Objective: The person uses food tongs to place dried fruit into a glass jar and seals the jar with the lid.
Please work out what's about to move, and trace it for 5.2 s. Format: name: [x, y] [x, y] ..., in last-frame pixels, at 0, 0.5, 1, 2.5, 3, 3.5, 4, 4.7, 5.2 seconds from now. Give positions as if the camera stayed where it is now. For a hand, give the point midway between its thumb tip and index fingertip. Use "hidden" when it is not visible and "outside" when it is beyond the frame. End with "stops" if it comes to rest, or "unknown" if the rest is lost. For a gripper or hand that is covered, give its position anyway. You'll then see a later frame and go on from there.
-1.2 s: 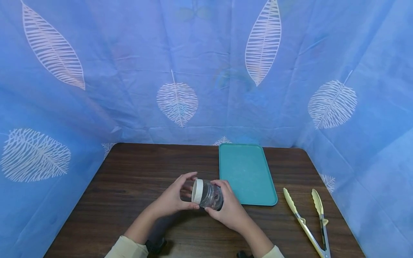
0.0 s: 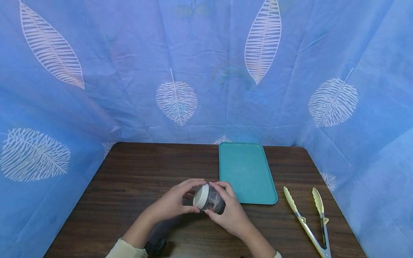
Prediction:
clear glass jar: [214, 201] [216, 201] [215, 201] [213, 206] [213, 206] [214, 208] [213, 211] [213, 213] [212, 219]
white round jar lid: [201, 196] [203, 197] [201, 194] [201, 205] [200, 201] [200, 204] [201, 207] [206, 207] [212, 211]
left hand: [208, 196] [209, 200] [208, 188] [207, 203] [210, 200] [209, 204] [209, 207] [211, 210] [218, 213]
right hand: [211, 197] [213, 196] [211, 197] [210, 202] [211, 201] [211, 204] [210, 208] [215, 209] [219, 214]

